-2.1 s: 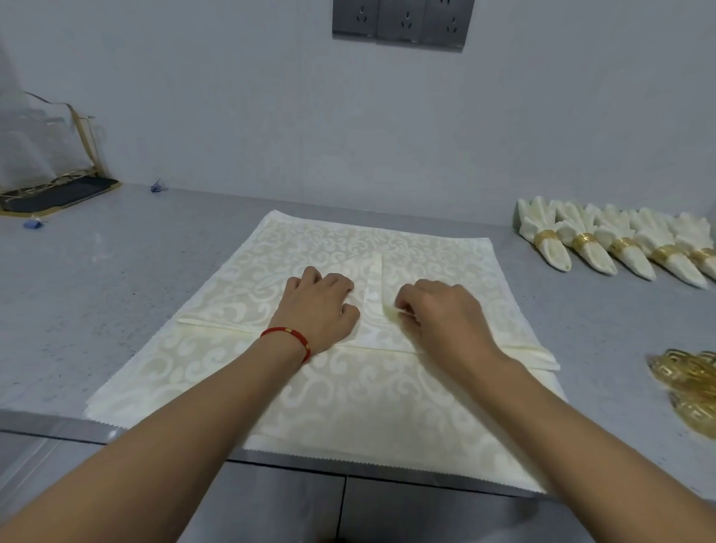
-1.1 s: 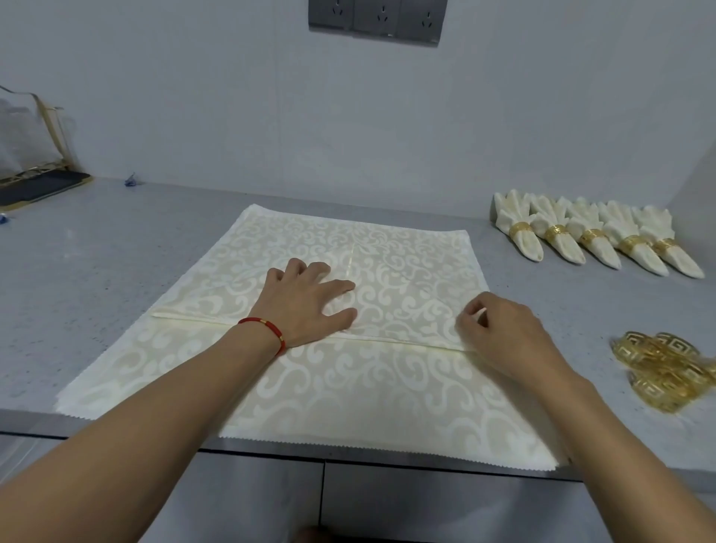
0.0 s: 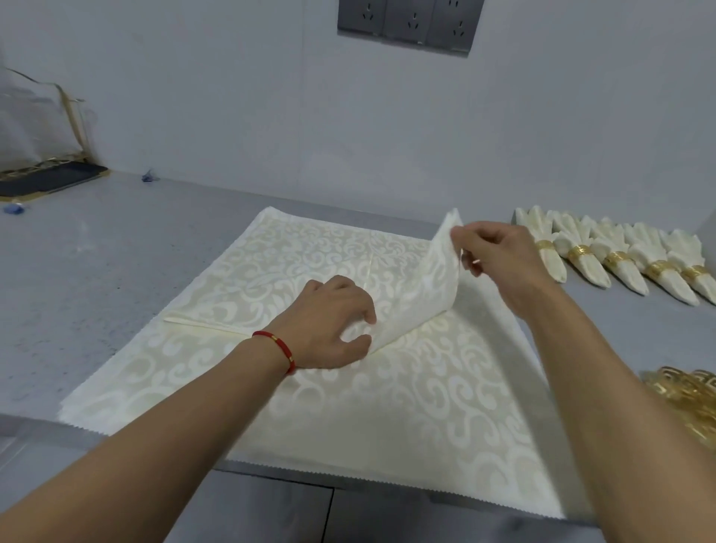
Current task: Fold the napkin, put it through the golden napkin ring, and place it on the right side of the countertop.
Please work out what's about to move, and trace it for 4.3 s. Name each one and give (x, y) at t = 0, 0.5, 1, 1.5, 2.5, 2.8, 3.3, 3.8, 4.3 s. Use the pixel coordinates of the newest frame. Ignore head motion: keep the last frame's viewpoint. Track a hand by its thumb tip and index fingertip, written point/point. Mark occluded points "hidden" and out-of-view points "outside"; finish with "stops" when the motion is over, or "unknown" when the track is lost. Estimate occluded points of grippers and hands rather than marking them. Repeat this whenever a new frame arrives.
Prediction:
cream patterned napkin: (375, 305) (359, 297) (359, 295) (353, 305) (333, 314) (346, 301) (355, 299) (356, 300) (366, 311)
left hand: (366, 337)/(371, 323) (356, 337)/(370, 321) (360, 328)/(365, 322) (334, 307)/(351, 301) (244, 318)/(263, 295) (288, 253)/(298, 263) (323, 271)/(320, 278) (336, 263)/(330, 259) (368, 287)/(351, 280)
right hand: (455, 234)/(452, 249) (386, 261)/(386, 273) (388, 266)/(381, 263) (381, 299)/(371, 290) (355, 330)/(358, 296) (359, 333)/(360, 296) (367, 323)/(361, 298) (358, 326)/(350, 311) (372, 266)/(377, 279)

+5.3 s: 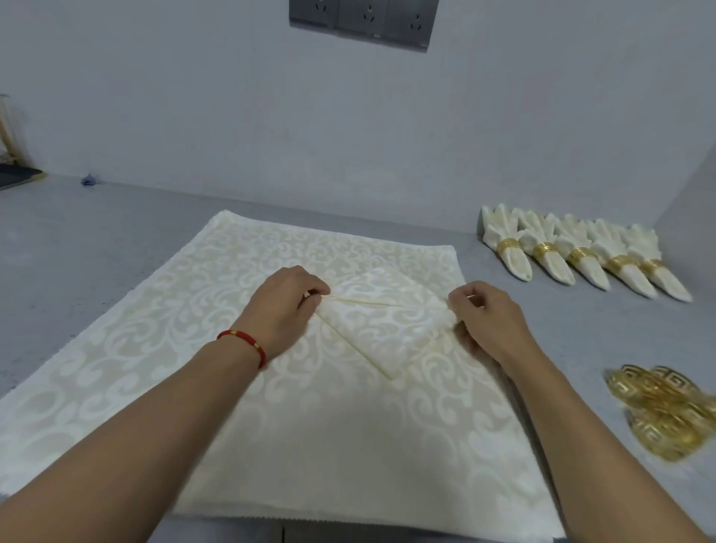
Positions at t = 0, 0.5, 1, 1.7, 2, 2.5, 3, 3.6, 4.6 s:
cream patterned napkin: (386, 316) (387, 318) (388, 317) (385, 315) (383, 307) (378, 307) (369, 307) (371, 302) (390, 319)
left hand: (310, 293)/(328, 294) (317, 298)/(333, 299) (333, 304)/(343, 308) (321, 324)/(339, 316) (336, 305)/(344, 307) (329, 298)/(339, 302) (328, 294)/(338, 306) (332, 291)/(332, 305) (353, 294)/(333, 308)
right hand: (453, 294)/(452, 303) (444, 312)/(442, 311) (455, 315)/(441, 317) (400, 358)/(421, 349) (400, 327)/(412, 310) (428, 312)/(428, 316) (393, 264)/(388, 272) (390, 254)/(398, 281) (385, 308)/(389, 310)

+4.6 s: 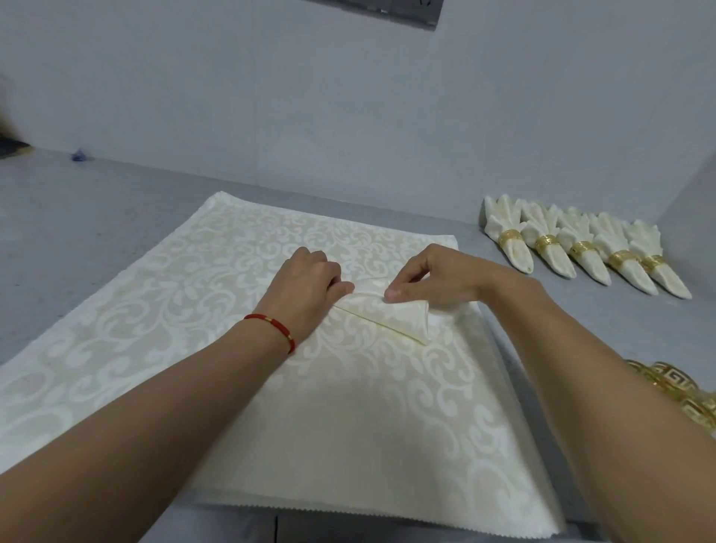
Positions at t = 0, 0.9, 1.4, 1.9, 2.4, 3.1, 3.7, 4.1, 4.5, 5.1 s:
cream patterned napkin: (389, 308) (397, 303) (394, 306) (390, 307) (381, 320) (412, 340) (411, 347) (461, 369) (465, 329) (338, 242)
golden napkin ring: (638, 371) (638, 371) (638, 371) (638, 371) (638, 371) (638, 371) (638, 371) (638, 371) (589, 351) (449, 358)
left hand: (352, 282)/(331, 295) (349, 286)/(337, 290) (349, 290)/(358, 295) (349, 290)/(356, 286) (350, 324)/(368, 315) (359, 320)/(368, 313) (353, 337)/(364, 329) (438, 377)/(422, 377) (450, 337)/(455, 348) (362, 298)/(365, 268)
right hand: (385, 296)/(388, 298) (386, 306)/(382, 271) (382, 312)/(392, 299) (393, 323)/(397, 306) (444, 321)/(415, 324) (434, 339)/(457, 347) (439, 358)/(466, 348) (496, 347)/(509, 347) (605, 361)/(600, 360) (433, 375)/(473, 327)

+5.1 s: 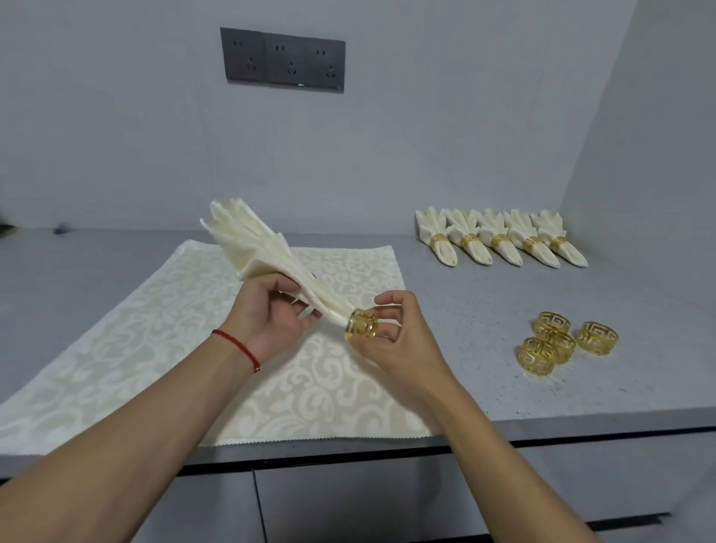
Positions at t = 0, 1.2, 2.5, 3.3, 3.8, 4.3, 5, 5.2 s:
cream patterned napkin: (274, 257) (302, 296) (343, 350) (344, 338) (339, 320) (513, 246) (613, 267) (609, 261)
golden napkin ring: (361, 325) (330, 319) (343, 343) (345, 342) (338, 338) (526, 272) (626, 283) (623, 276)
left hand: (297, 295)/(300, 274) (315, 275)/(319, 277) (338, 300)/(326, 309) (303, 284)/(300, 292) (322, 287)/(310, 289) (459, 266)/(452, 265) (499, 302)/(492, 288) (501, 300)/(494, 287)
right hand: (351, 339)/(375, 300) (318, 337)/(335, 292) (350, 298)/(351, 287) (374, 287)/(376, 301) (323, 334)/(368, 301) (513, 270)/(550, 251) (618, 283)/(644, 286) (615, 278)/(640, 279)

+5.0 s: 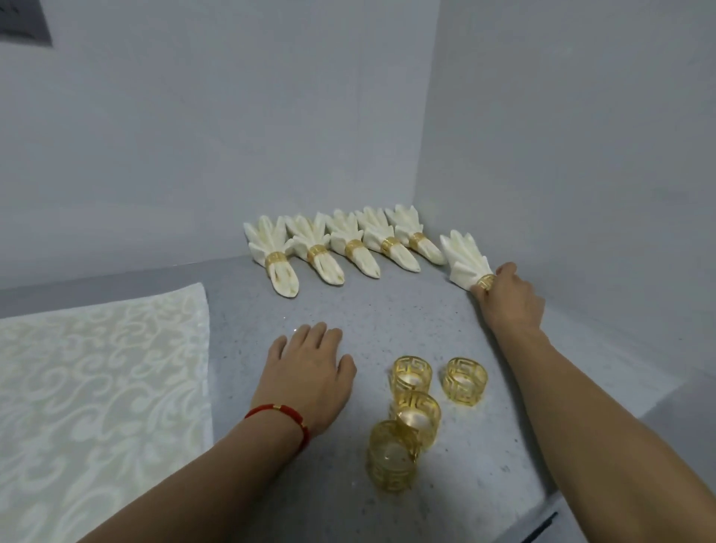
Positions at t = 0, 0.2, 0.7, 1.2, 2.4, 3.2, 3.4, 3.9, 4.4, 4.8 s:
cream patterned napkin: (470, 266) (465, 259) (467, 257) (426, 299) (426, 299) (426, 299) (426, 299) hidden hidden hidden
cream patterned napkin: (95, 403) (95, 403) (95, 403) hidden hidden hidden hidden outside outside outside
golden napkin ring: (484, 283) (480, 274) (481, 272) (478, 299) (478, 299) hidden hidden hidden hidden hidden
left hand: (345, 350)/(340, 325) (347, 349)/(341, 324) (347, 350)/(340, 324) (186, 456)/(192, 447) unknown
right hand: (478, 284)/(501, 282) (474, 276)/(496, 274) (490, 265)/(495, 260) (168, 536)/(175, 529) outside (110, 528)/outside (125, 420)/(178, 458) (158, 355)/(196, 370) (190, 346)/(201, 356) (192, 343)/(202, 352)

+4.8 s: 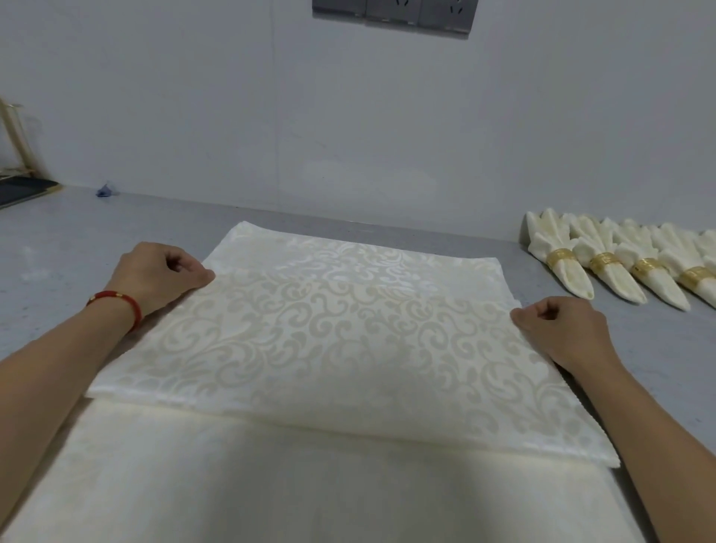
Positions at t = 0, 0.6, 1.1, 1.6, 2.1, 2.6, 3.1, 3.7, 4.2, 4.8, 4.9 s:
cream patterned napkin: (358, 353) (354, 416) (332, 448) (332, 448) (369, 370) (372, 357) (395, 405) (391, 391) (390, 384) (404, 372) (404, 372)
left hand: (217, 273)/(203, 278) (342, 372)/(339, 326) (286, 361)/(278, 314) (240, 353)/(233, 310) (218, 266)/(223, 262) (208, 265)/(218, 265) (323, 377)/(315, 357) (263, 388)/(274, 340) (266, 393)/(273, 343) (283, 363)/(279, 346) (305, 350)/(305, 339)
right hand: (516, 311)/(522, 323) (363, 347)/(379, 318) (462, 381)/(490, 343) (331, 329)/(343, 299) (283, 354)/(285, 331) (287, 348)/(285, 323) (314, 327)/(298, 348) (321, 374)/(317, 373) (329, 358)/(348, 344) (305, 341)/(310, 305) (313, 338)/(315, 299)

